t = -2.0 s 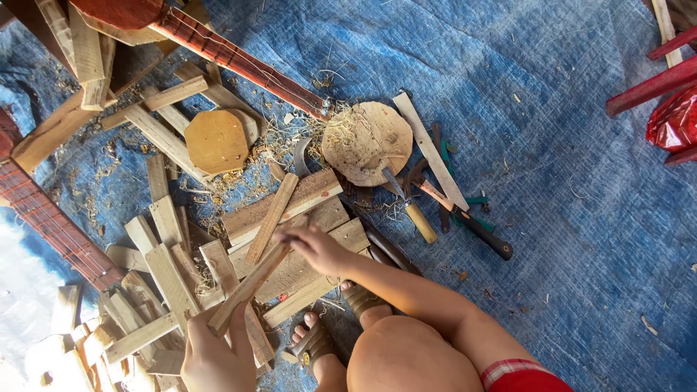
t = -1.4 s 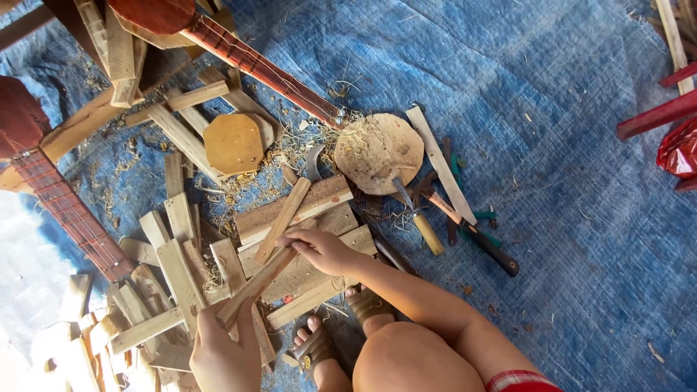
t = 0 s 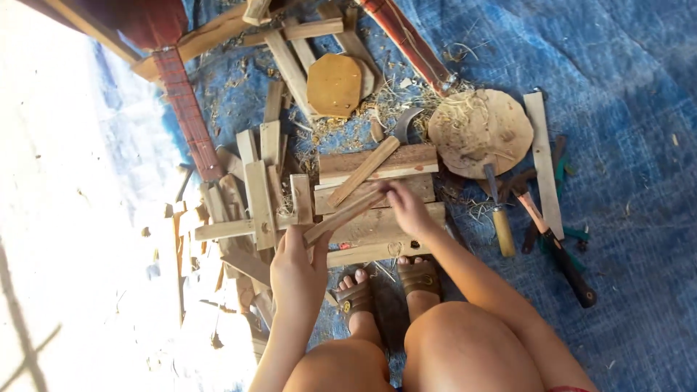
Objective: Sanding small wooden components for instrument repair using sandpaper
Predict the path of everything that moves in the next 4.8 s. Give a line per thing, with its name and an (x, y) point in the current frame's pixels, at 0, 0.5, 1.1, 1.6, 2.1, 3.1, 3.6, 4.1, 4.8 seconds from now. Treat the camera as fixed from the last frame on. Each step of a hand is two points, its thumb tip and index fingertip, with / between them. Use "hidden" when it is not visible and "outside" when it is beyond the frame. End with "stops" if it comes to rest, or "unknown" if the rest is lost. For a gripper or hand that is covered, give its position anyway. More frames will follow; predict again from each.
long pale wooden slat: (344, 215) (350, 215) (354, 220) (352, 224) (355, 228) (345, 237) (330, 244) (253, 241) (310, 209)
small piece of sandpaper: (381, 187) (394, 186) (384, 195) (371, 211) (370, 212) (404, 201) (409, 199) (412, 202) (420, 205)
left hand: (328, 236)/(310, 236) (328, 234)/(312, 233) (341, 239)/(325, 236) (340, 242)/(317, 242) (347, 257)/(325, 251) (328, 266)/(285, 239) (289, 279)/(280, 266) (220, 291)/(216, 295) (289, 266)/(308, 257)
right hand: (387, 194)/(381, 187) (399, 192)/(393, 186) (393, 198)/(382, 189) (377, 223)/(368, 211) (381, 217)/(371, 212) (411, 209)/(411, 201) (420, 201)/(419, 195) (418, 203)/(417, 195) (424, 214)/(423, 201)

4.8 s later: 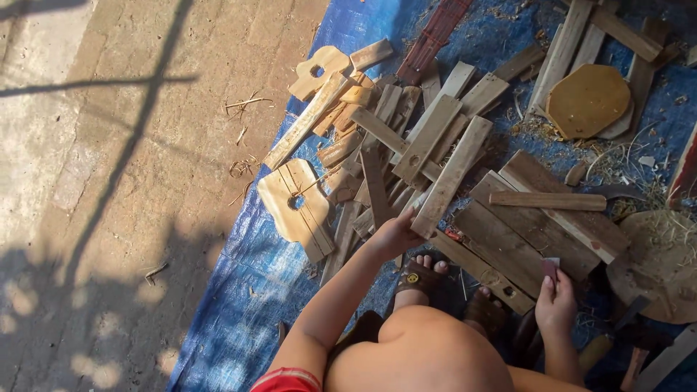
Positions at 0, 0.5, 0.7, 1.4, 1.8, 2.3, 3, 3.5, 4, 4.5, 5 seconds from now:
long pale wooden slat: (452, 177) (456, 183) (483, 188) stops
small piece of sandpaper: (550, 268) (547, 272) (546, 271) (546, 270) (545, 271) (546, 271) (548, 270) (551, 273) (538, 261) (535, 283) (539, 289)
larger guitar-shaped wooden board with sound hole: (296, 204) (296, 204) (296, 204) (295, 202) (291, 189) (330, 189) (482, 208) (488, 219) (531, 237) stops
left hand: (412, 209)/(426, 215) (400, 233)/(395, 243) (368, 234)/(353, 242) (335, 241)/(311, 230) (317, 225)/(287, 216) (284, 233)/(293, 244) (412, 219)/(440, 226) (436, 240)/(449, 240) (482, 264)/(483, 253) (489, 264)/(490, 256) (492, 266)/(491, 256)
right hand: (548, 278)/(556, 268) (546, 282)/(553, 271) (545, 282)/(552, 271) (542, 282)/(550, 272) (541, 283)/(550, 273) (540, 283)/(548, 273) (543, 283)/(550, 272) (545, 283)/(552, 274) (531, 268)/(542, 250) (534, 275)/(526, 274) (519, 287)/(526, 268)

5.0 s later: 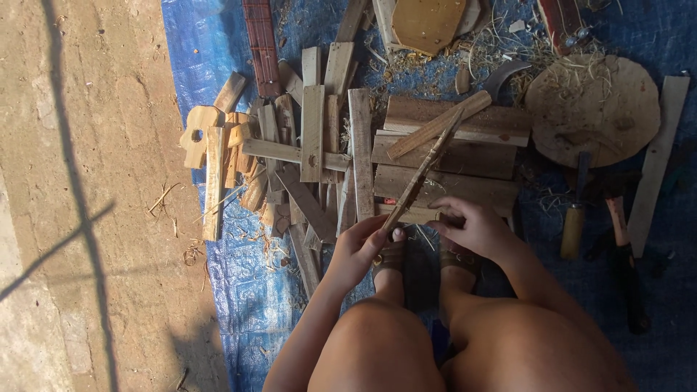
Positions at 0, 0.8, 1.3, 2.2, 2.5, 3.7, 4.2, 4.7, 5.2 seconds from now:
small piece of sandpaper: (449, 217) (426, 227) (451, 171) (443, 162) (440, 164) (533, 178) (487, 182) (454, 204) (454, 203)
larger guitar-shaped wooden board with sound hole: (421, 174) (426, 170) (427, 168) (430, 170) (431, 170) (435, 206) (436, 200) (407, 216) (405, 216)
left hand: (383, 229)/(389, 216) (389, 228)/(394, 218) (385, 229)/(389, 220) (391, 230)/(392, 217) (390, 229)/(391, 218) (413, 261)/(398, 223) (404, 241)/(401, 220) (347, 215)/(332, 201) (358, 235)/(342, 228)
right hand: (432, 225)/(428, 205) (422, 233)/(419, 228) (453, 180)/(459, 163) (436, 180)/(439, 164) (432, 171)/(435, 164) (525, 183)/(534, 174) (481, 186)/(490, 165) (458, 200)/(459, 184) (459, 199)/(461, 185)

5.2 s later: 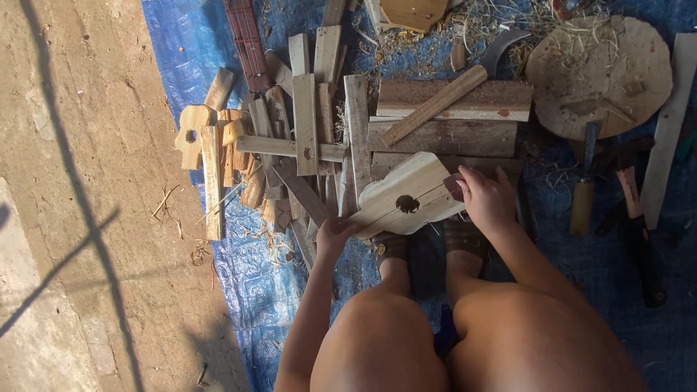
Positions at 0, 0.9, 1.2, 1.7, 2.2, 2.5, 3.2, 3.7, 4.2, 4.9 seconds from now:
small piece of sandpaper: (454, 186) (472, 168) (454, 179) (459, 180) (481, 165) (453, 180) (451, 149) (418, 174) (432, 182) (433, 188)
larger guitar-shaped wooden board with sound hole: (405, 203) (427, 197) (428, 195) (420, 191) stops
left hand: (359, 225)/(342, 218) (367, 217)/(360, 208) (364, 218)/(367, 224) (359, 214)/(359, 214) (358, 215)/(358, 213) (358, 218)/(356, 210) (358, 222)/(357, 219) (358, 223)/(359, 219) (361, 218)/(362, 213) (358, 226)/(356, 216)
right hand: (459, 182)/(460, 168) (468, 175)/(468, 160) (457, 188)/(450, 174) (460, 194)/(450, 180) (492, 170)/(489, 162) (461, 190)/(454, 180) (448, 155)/(446, 150) (423, 188)/(420, 187) (439, 189)/(428, 187) (441, 190)/(433, 180)

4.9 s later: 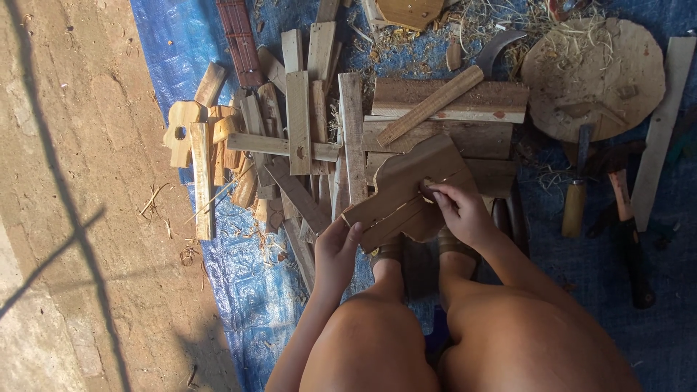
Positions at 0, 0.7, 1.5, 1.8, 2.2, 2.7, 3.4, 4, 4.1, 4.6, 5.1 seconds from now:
small piece of sandpaper: (429, 191) (469, 170) (465, 189) stops
larger guitar-shaped wooden board with sound hole: (416, 193) (418, 203) (240, 155) (242, 144) stops
short dark wooden slat: (297, 195) (297, 195) (297, 195) (297, 195) (297, 195) (297, 195) (293, 192) (286, 200) (284, 195) (296, 211) (296, 211)
left hand: (353, 229)/(351, 219) (348, 221)/(346, 210) (241, 223)/(246, 216) (262, 203)/(260, 203) (292, 197)/(259, 196) (320, 215)/(288, 206) (305, 198)/(293, 201) (312, 211)/(300, 215) (316, 217)/(304, 221) (305, 223)/(288, 224) (344, 227)/(324, 223)
right hand: (438, 193)/(430, 182) (489, 168)/(483, 162) (467, 197)/(465, 192) (470, 195)/(467, 190) stops

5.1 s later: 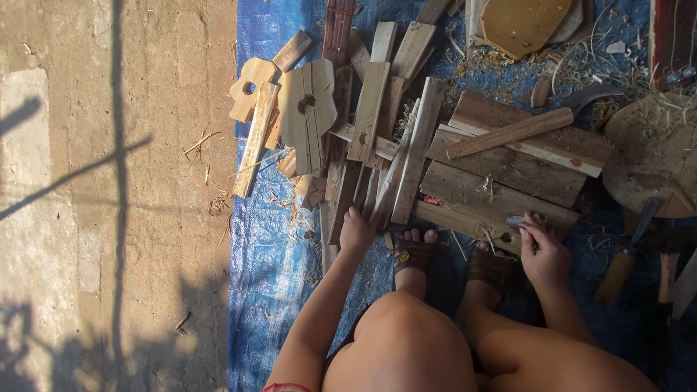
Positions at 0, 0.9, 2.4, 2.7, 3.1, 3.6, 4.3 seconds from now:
small piece of sandpaper: (515, 221) (515, 222) (527, 183) (528, 192) (509, 211) (518, 209) (509, 214)
long tan wooden slat: (393, 174) (392, 172) (552, 227) (574, 236) (601, 246) (600, 261) (594, 259)
left hand: (376, 223)/(357, 213) (370, 216)/(366, 217) (421, 251)/(423, 227) (435, 258)/(445, 236) (450, 260)/(463, 241) (461, 267)/(461, 248) (461, 265)/(452, 245)
right hand: (523, 229)/(519, 223) (523, 230)/(519, 223) (536, 196)/(530, 186) (536, 208)/(532, 197) (517, 227)/(506, 225) (522, 222)/(514, 217) (519, 221)/(514, 217)

